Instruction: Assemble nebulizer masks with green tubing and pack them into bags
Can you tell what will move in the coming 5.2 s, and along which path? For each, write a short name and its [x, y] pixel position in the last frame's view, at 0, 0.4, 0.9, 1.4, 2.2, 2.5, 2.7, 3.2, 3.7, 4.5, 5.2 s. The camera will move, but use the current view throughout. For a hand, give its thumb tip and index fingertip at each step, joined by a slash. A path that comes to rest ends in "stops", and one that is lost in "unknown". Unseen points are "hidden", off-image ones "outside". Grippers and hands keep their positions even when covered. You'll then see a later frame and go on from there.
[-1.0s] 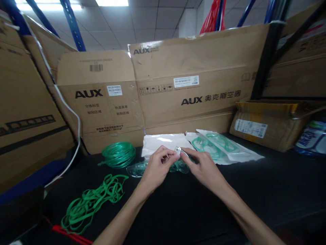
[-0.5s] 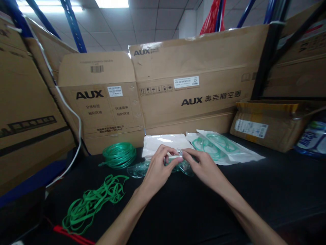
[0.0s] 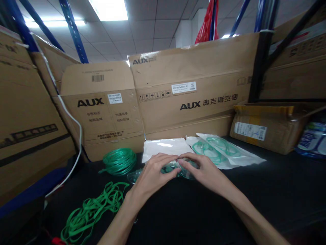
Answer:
clear nebulizer mask: [183, 167] [186, 165] [188, 164] [190, 165] [189, 164] [189, 167] [189, 167] [190, 166] [190, 166] hidden hidden
metal nose clip: [177, 162] [177, 165] [168, 160] [141, 213] hidden hidden hidden hidden hidden hidden hidden
white packaging pouch: [229, 150] [229, 150] [229, 150] [229, 150] [229, 150] [229, 150] [229, 150] [229, 150] [212, 139] [144, 141] [150, 141]
coiled green tubing: [223, 146] [223, 146] [223, 146] [223, 146] [223, 146] [223, 146] [223, 146] hidden hidden [156, 140] [154, 139]
left hand: [179, 170]/[181, 158] [177, 170]/[179, 159] [171, 167]/[173, 158] [143, 220]/[150, 203] [175, 170]/[177, 164] [175, 172]/[177, 164] [176, 170]/[178, 163] [177, 168]/[178, 160] [174, 165]/[178, 160] [158, 141]/[166, 142] [150, 146]/[147, 141]
right hand: [178, 161]/[174, 160] [181, 171]/[178, 160] [181, 163]/[180, 162] [181, 165]/[179, 164] [187, 169]/[182, 160] [187, 171]/[182, 163] [187, 169]/[181, 162] [198, 144]/[200, 142] [216, 141]/[217, 136] [170, 145]/[165, 149] [176, 140]/[179, 146]

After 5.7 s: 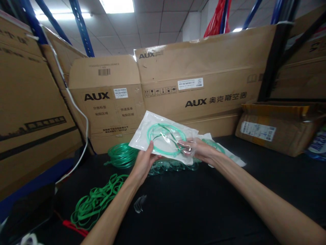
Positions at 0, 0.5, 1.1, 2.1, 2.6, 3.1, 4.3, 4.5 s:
white packaging pouch: [163, 138] [144, 134] [163, 142] [172, 144] [174, 146] [174, 146] [171, 145] [171, 145]
coiled green tubing: [167, 140] [199, 118] [202, 110] [191, 184] [190, 200] [191, 199] [192, 202] [191, 199]
clear nebulizer mask: [162, 135] [191, 116] [193, 107] [180, 179] [176, 190] [177, 188] [176, 189] [180, 193]
green elastic strap: [170, 136] [199, 117] [202, 107] [193, 184] [185, 188] [186, 186] [190, 202] [190, 210]
left hand: [154, 141]/[156, 139] [135, 140]/[139, 138] [156, 143]/[159, 149] [163, 150]/[163, 143] [168, 152]/[167, 148] [180, 147]/[174, 143] [184, 179]/[183, 175] [190, 182]/[195, 194]
right hand: [178, 140]/[178, 143] [206, 119]/[208, 123] [214, 113]/[213, 115] [212, 174]/[213, 187] [204, 188]/[201, 186] [207, 186]/[203, 178] [192, 185]/[188, 186] [198, 187]/[189, 188]

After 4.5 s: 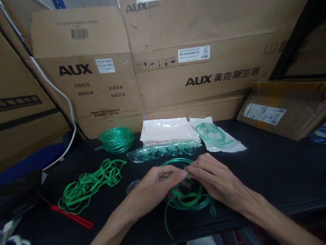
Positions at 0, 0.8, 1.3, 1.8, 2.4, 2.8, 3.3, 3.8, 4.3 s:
coiled green tubing: [186, 185] [185, 185] [189, 185] [216, 161] [197, 158] [197, 158] [191, 160] [149, 130] [111, 128]
clear nebulizer mask: [174, 181] [151, 192] [155, 186] [155, 179] hidden hidden hidden [142, 169] [142, 169]
green elastic strap: [184, 197] [181, 193] [186, 198] [164, 177] stops
left hand: [186, 170]/[190, 181] [157, 185]/[158, 179] [163, 180]/[164, 179] [166, 175]/[162, 157] [174, 146]/[175, 134] [170, 148]/[176, 143] [173, 157]/[174, 156] [137, 123]/[139, 128] [101, 127]/[97, 125]
right hand: [194, 174]/[184, 175] [190, 164]/[186, 165] [203, 173]/[203, 163] [212, 140]/[207, 137] [192, 142]/[180, 137] [202, 142]/[201, 145] [198, 146]/[195, 150] [159, 133]/[167, 139] [113, 124]/[117, 123]

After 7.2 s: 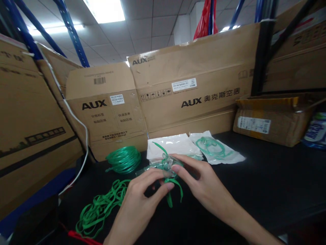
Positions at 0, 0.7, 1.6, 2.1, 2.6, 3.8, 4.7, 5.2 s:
clear nebulizer mask: [171, 167] [176, 167] [189, 164] [183, 178] [185, 179] [195, 164] [174, 175] [179, 171]
green elastic strap: [172, 182] [167, 183] [164, 174] [163, 176] [167, 181] [97, 178] [116, 191] [118, 190]
metal nose clip: [170, 161] [172, 162] [185, 156] [177, 176] [180, 178] hidden [166, 175] [172, 171]
left hand: [172, 184]/[173, 179] [162, 178]/[162, 182] [157, 175]/[159, 177] [166, 178]/[167, 181] [169, 180]/[170, 167] [98, 176]/[97, 178] [160, 172]/[166, 183] [130, 214]/[131, 212]
right hand: [171, 166]/[165, 157] [171, 173]/[169, 163] [182, 167]/[179, 153] [178, 187]/[167, 164] [179, 191]/[168, 166] [189, 172]/[182, 154] [174, 184]/[163, 163] [178, 179]/[171, 160]

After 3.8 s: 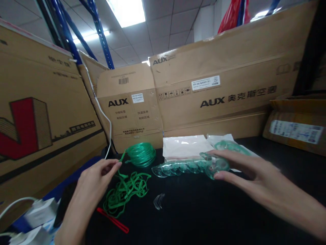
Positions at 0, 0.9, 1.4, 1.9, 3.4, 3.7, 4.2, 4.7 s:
clear nebulizer mask: [217, 167] [192, 175] [196, 171] [199, 171] [191, 179] [191, 179] [192, 176] [191, 176]
green elastic strap: [121, 167] [138, 181] [138, 180] [125, 196] hidden hidden hidden hidden
metal nose clip: hidden [185, 173] [190, 170] [194, 169] [186, 177] [186, 177] [187, 170] [185, 168]
left hand: [122, 165]/[120, 166] [179, 170]/[183, 181] [147, 203]/[147, 202] [125, 201]/[123, 203] [186, 176]/[186, 173] [185, 173]/[184, 172] [187, 174]/[188, 178] [187, 172]/[188, 179]
right hand: [212, 174]/[203, 154] [193, 184]/[182, 161] [197, 179]/[190, 159] [200, 178]/[192, 158] [190, 175]/[182, 169] [188, 173]/[180, 168] [189, 168]/[182, 162] [189, 172]/[180, 165]

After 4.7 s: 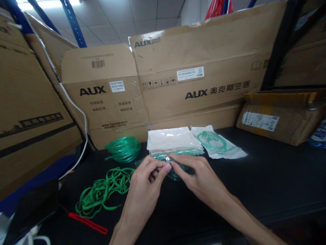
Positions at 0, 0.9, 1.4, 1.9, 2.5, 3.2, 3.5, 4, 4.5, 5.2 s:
clear nebulizer mask: [173, 168] [177, 178] [177, 173] [181, 167] [200, 149] [209, 147] [208, 147] [204, 145] [198, 151] [196, 155]
metal nose clip: [168, 161] [168, 173] [163, 172] [148, 194] [140, 195] [140, 193] [143, 194] hidden hidden hidden
left hand: [169, 165]/[170, 171] [169, 181]/[172, 167] [164, 177]/[168, 166] [154, 198]/[151, 197] [151, 204]/[154, 182] [146, 187]/[149, 180] [144, 191]/[151, 181] [189, 155]/[188, 150] [189, 156]/[189, 150] [186, 156]/[188, 150]
right hand: [171, 164]/[162, 158] [170, 170]/[163, 165] [170, 179]/[166, 167] [175, 172]/[174, 160] [196, 152]/[194, 143] [204, 148]/[202, 140] [204, 149]/[201, 140] [200, 146]/[197, 138] [198, 153]/[195, 143] [195, 159]/[189, 150]

